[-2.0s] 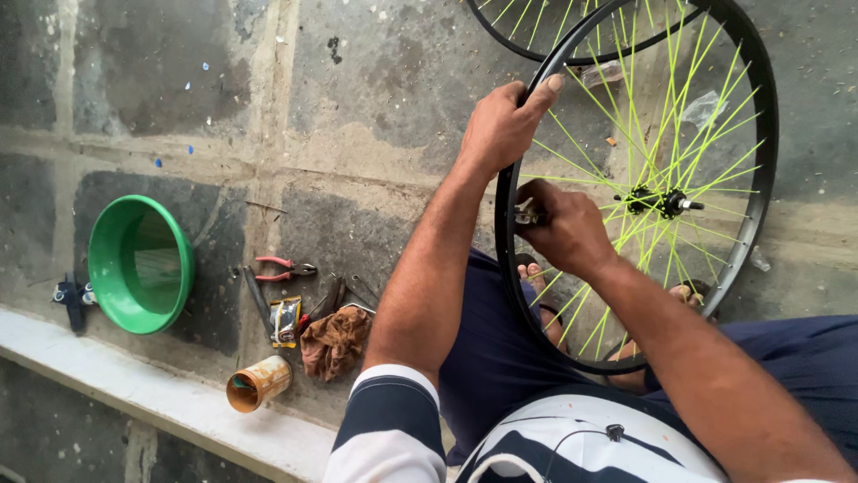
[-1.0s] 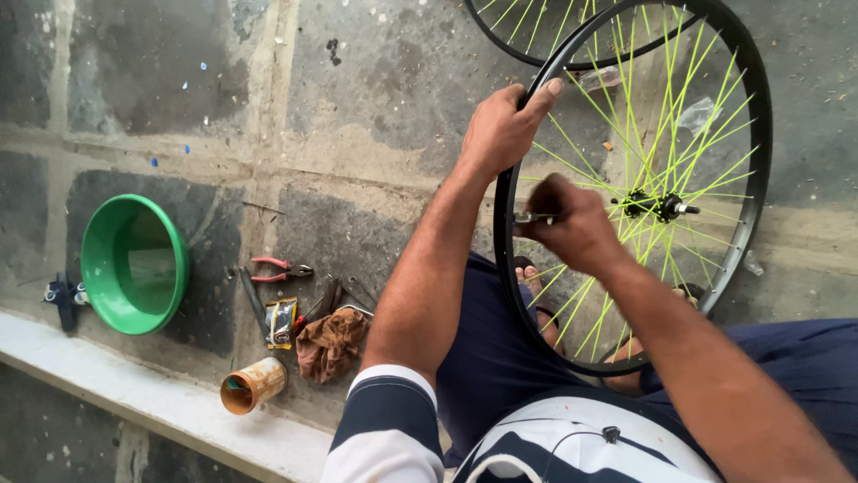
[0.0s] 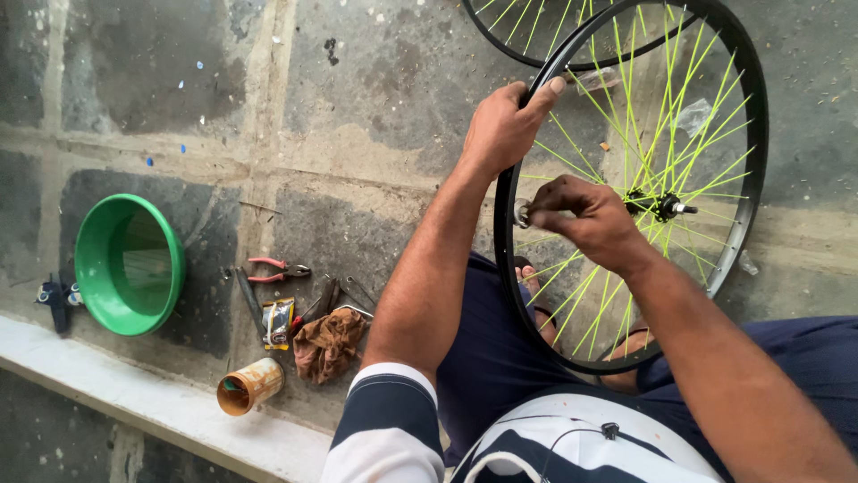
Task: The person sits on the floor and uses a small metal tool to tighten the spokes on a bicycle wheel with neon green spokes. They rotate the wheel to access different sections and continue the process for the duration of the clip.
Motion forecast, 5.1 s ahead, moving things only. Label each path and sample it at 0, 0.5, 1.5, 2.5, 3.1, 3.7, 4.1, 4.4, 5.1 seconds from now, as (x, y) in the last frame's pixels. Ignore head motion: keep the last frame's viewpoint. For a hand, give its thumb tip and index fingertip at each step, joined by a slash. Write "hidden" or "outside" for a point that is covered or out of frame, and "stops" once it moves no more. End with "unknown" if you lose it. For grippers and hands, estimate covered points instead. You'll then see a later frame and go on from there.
small metal spoke wrench: (523, 216) (526, 243) (520, 222) (518, 229) (519, 223) stops
left hand: (560, 86)/(527, 125) (558, 100)/(537, 78) (558, 98)/(527, 111) (555, 101)/(526, 113) (555, 102)/(527, 115) (557, 100)/(528, 112) (517, 152)/(515, 141) (497, 215)/(509, 171) (500, 223)/(505, 174)
right hand: (523, 225)/(528, 210) (527, 254)/(519, 236) (533, 228)/(523, 215) (521, 244)/(527, 231) (519, 242)/(525, 224) (520, 236)/(522, 218) (526, 228)/(521, 203) (529, 231)/(524, 215) (520, 235)/(523, 213)

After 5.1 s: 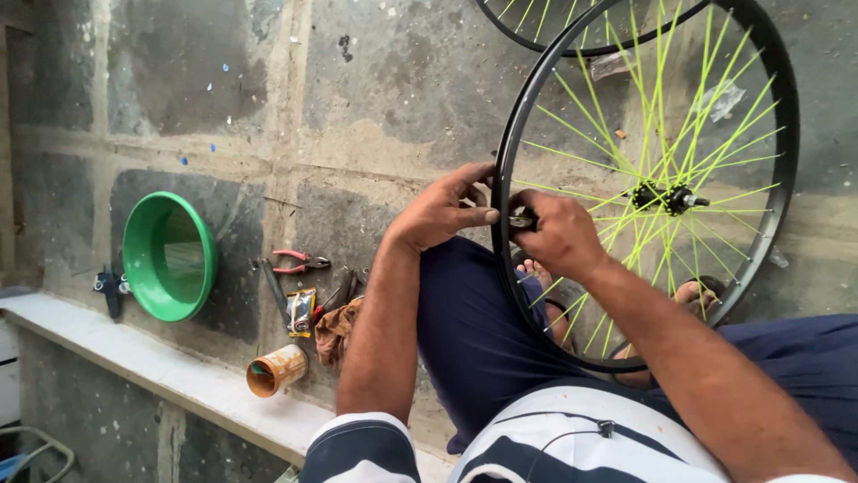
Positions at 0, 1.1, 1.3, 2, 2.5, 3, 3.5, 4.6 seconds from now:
left hand: (495, 222)/(500, 170) (495, 220)/(499, 166) (496, 219)/(499, 166) (495, 218)/(498, 164) (495, 217)/(498, 163) (496, 217)/(499, 162) (506, 110)/(509, 127) (528, 109)/(500, 141)
right hand: (518, 232)/(521, 210) (514, 232)/(523, 210) (512, 234)/(510, 210) (514, 233)/(513, 208) (513, 231)/(520, 209) (514, 232)/(517, 204) (509, 231)/(508, 198) (516, 238)/(510, 226)

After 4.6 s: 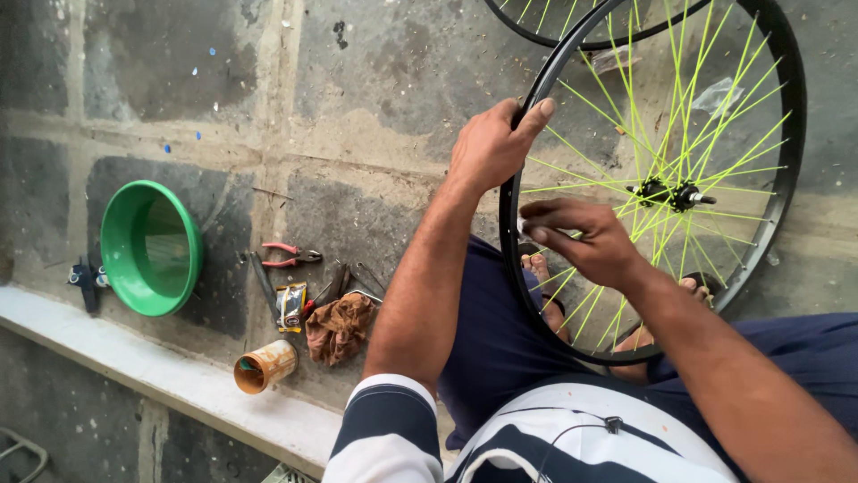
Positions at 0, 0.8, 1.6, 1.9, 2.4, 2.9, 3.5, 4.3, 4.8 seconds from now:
small metal spoke wrench: (523, 225) (522, 232) (524, 234) (530, 236) (529, 261) (541, 223) (530, 228) stops
left hand: (548, 104)/(515, 136) (549, 92)/(520, 120) (553, 91)/(528, 100) (556, 92)/(531, 101) (552, 109)/(531, 81) (557, 105)/(528, 109) stops
right hand: (530, 233)/(525, 221) (520, 251)/(526, 231) (527, 251)/(534, 223) (522, 250)/(526, 224) (533, 269)/(527, 252) (546, 243)/(545, 227) (540, 216)/(533, 219) (526, 246)/(525, 216) (521, 250)/(525, 227)

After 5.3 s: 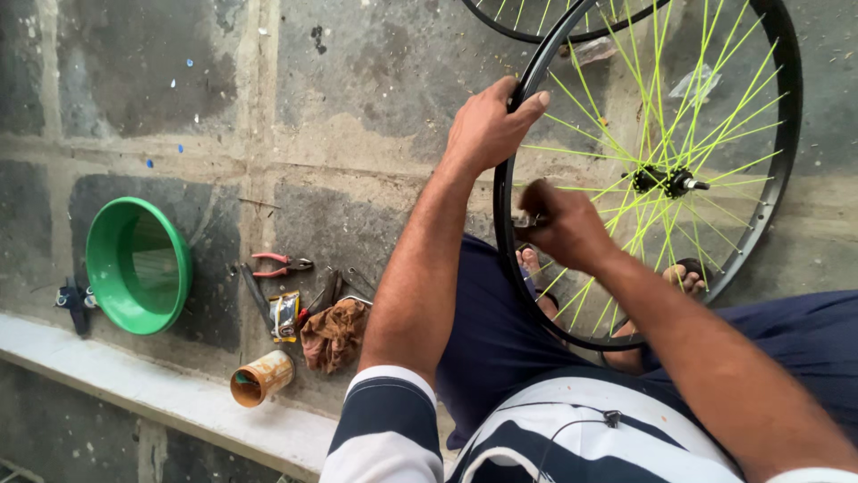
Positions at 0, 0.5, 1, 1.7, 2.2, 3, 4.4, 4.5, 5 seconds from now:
small metal spoke wrench: (524, 221) (524, 223) (521, 218) (523, 222) (521, 218) (518, 259) (520, 210) stops
left hand: (546, 97)/(517, 105) (547, 96)/(519, 104) (547, 95)/(521, 97) (548, 94)/(519, 103) (546, 93)/(519, 95) (533, 93)/(514, 74) (536, 109)/(509, 121) stops
right hand: (522, 238)/(529, 214) (523, 235)/(521, 210) (520, 236)/(523, 217) (518, 233)/(513, 208) (520, 229)/(523, 214) (521, 256)/(513, 247) (514, 226)/(525, 199) (516, 227)/(520, 195) (509, 229)/(515, 208)

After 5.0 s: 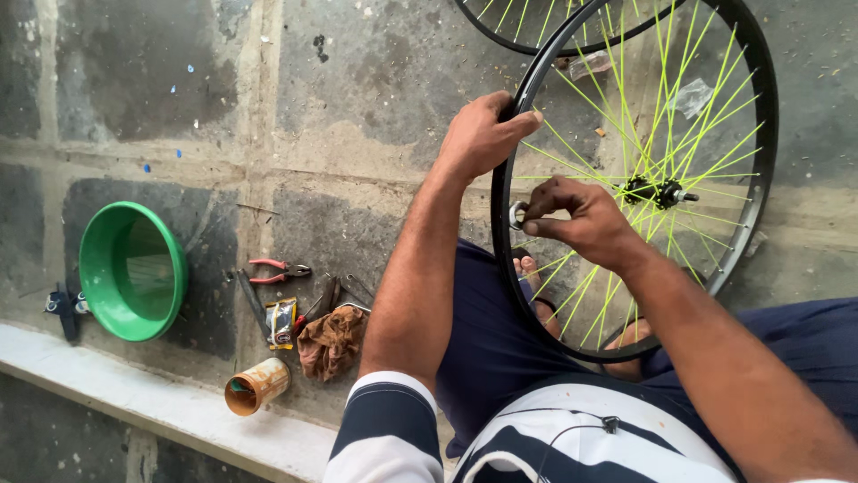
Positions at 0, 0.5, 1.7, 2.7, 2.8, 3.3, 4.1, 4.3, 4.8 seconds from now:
small metal spoke wrench: (517, 215) (518, 213) (522, 216) (526, 268) (530, 278) (521, 244) (521, 248) (526, 248) (519, 243)
left hand: (538, 117)/(510, 129) (536, 117)/(509, 127) (539, 117)/(511, 127) (544, 103)/(522, 75) (547, 105)/(525, 79) (545, 107)/(526, 84) (540, 111)/(518, 84) stops
right hand: (509, 235)/(515, 214) (514, 232)/(526, 208) (514, 232)/(517, 205) (539, 291)/(528, 280) (544, 295)/(534, 283) (523, 245)/(519, 234) (515, 259)/(522, 236) (518, 259)/(516, 234) (522, 255)/(518, 234)

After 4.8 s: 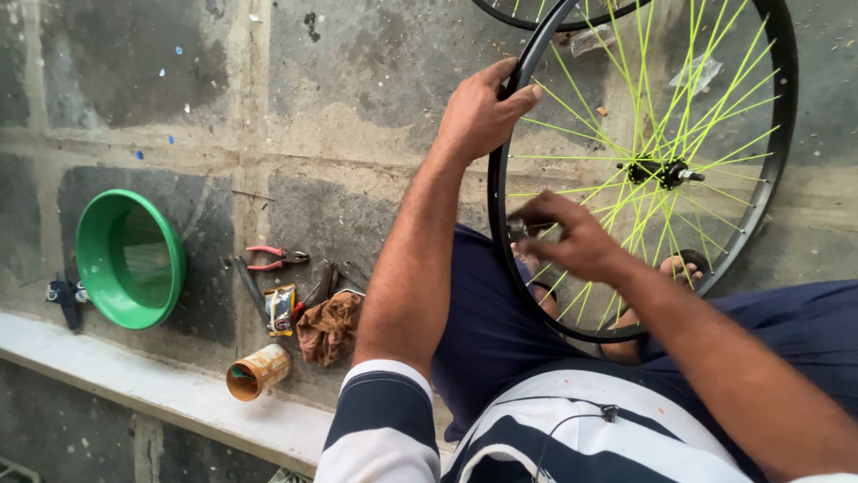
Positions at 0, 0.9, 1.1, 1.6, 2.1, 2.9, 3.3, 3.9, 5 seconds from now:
right hand: (520, 240)/(516, 218) (517, 240)/(512, 216) (533, 229)/(534, 216) (514, 233)/(514, 212) (511, 236)/(513, 212) (516, 247)/(509, 222) (523, 242)/(523, 221) (519, 236)/(521, 217) (527, 245)/(529, 223)

